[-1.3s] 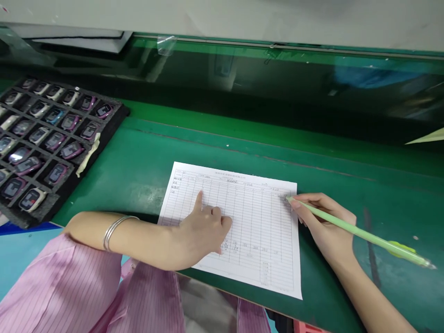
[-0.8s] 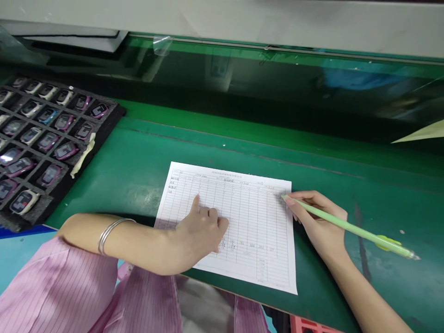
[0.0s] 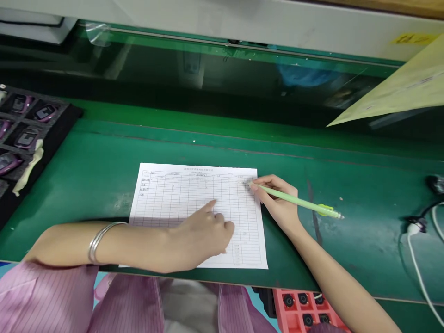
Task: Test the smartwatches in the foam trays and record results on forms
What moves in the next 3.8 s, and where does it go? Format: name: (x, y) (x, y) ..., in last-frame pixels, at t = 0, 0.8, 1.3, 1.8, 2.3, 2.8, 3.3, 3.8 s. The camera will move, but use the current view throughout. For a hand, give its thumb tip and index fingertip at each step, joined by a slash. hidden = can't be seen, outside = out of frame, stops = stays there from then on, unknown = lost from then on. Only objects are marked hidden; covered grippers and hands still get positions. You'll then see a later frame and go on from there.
light green pen: (296, 201) (299, 203) (303, 201) (306, 203) (302, 203) (303, 203) (306, 198) (280, 186)
left hand: (223, 247)/(220, 231) (243, 245)/(241, 228) (244, 241)/(242, 226) (242, 244)/(239, 231) (242, 250)/(238, 233) (242, 256)/(238, 232) (239, 292)/(241, 272) (196, 280)/(219, 269)
right hand: (252, 184)/(254, 186) (256, 189)/(258, 199) (255, 187)/(258, 196) (258, 187)/(261, 195) (256, 195)/(259, 202) (258, 194)/(262, 205) (279, 175)/(278, 172) (292, 178)/(287, 158)

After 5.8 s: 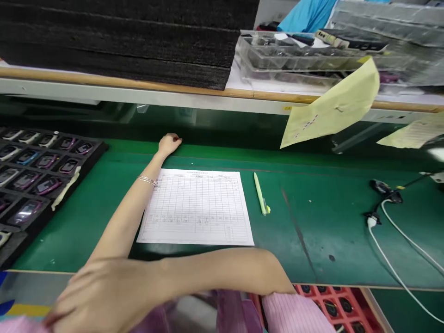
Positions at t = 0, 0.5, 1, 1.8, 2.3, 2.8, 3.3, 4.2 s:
light green pen: (260, 193) (260, 193) (260, 193) (321, 209) (271, 223) (271, 226) (268, 226) (268, 228)
left hand: (183, 140)/(179, 141) (174, 136)/(174, 141) (180, 139)/(178, 142) (247, 283)/(250, 240) (243, 283)/(250, 244) (243, 282)/(250, 245) (243, 281)/(250, 244) (227, 282)/(245, 244)

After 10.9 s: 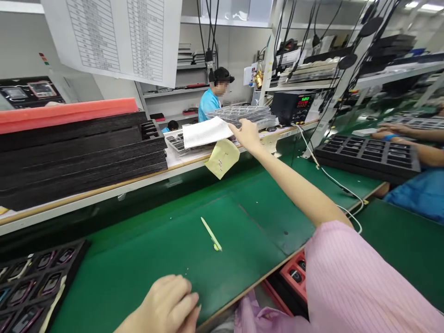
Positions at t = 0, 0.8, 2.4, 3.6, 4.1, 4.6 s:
white paper form: (207, 132) (207, 132) (240, 185) (206, 254) stops
light green pen: (212, 234) (257, 205) hidden (262, 198) stops
right hand: (229, 126)/(232, 123) (254, 217)/(254, 213) (270, 172)/(265, 172) (238, 271)/(244, 271) (244, 261)/(240, 267) (259, 269)/(246, 274)

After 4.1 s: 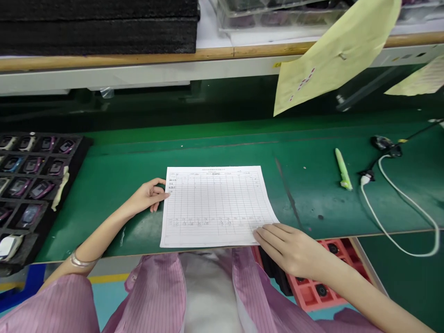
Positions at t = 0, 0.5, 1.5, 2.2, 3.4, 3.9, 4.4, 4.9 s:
white paper form: (217, 205) (220, 208) (214, 206) (217, 207) (219, 203) (218, 205) (219, 205) (208, 197)
left hand: (171, 194)/(170, 187) (166, 185)/(169, 187) (170, 197)/(165, 164) (171, 197)/(176, 191) (170, 192)/(168, 167) (171, 189)/(167, 165) (172, 189)/(168, 166) (166, 183)/(160, 163)
right hand: (268, 240)/(256, 236) (285, 259)/(263, 252) (270, 239)/(267, 239) (275, 217)/(265, 207) (269, 209)/(258, 207) (272, 214)/(261, 209) (274, 213)/(260, 210) (280, 185)/(272, 171)

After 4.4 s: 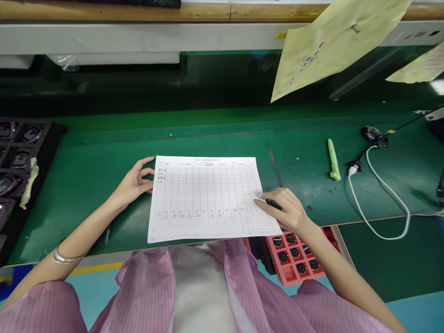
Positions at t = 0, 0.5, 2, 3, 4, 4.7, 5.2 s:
white paper form: (210, 198) (200, 189) (186, 172) stops
light green pen: (334, 159) (334, 159) hidden (168, 214) (182, 207) (260, 145) (261, 147)
left hand: (161, 182)/(156, 157) (153, 176)/(146, 153) (179, 229)/(171, 211) (168, 235)/(166, 234) (168, 236)/(167, 236) (225, 219)/(235, 191) (227, 222)/(239, 187)
right hand: (266, 204)/(253, 201) (274, 176)/(267, 162) unknown

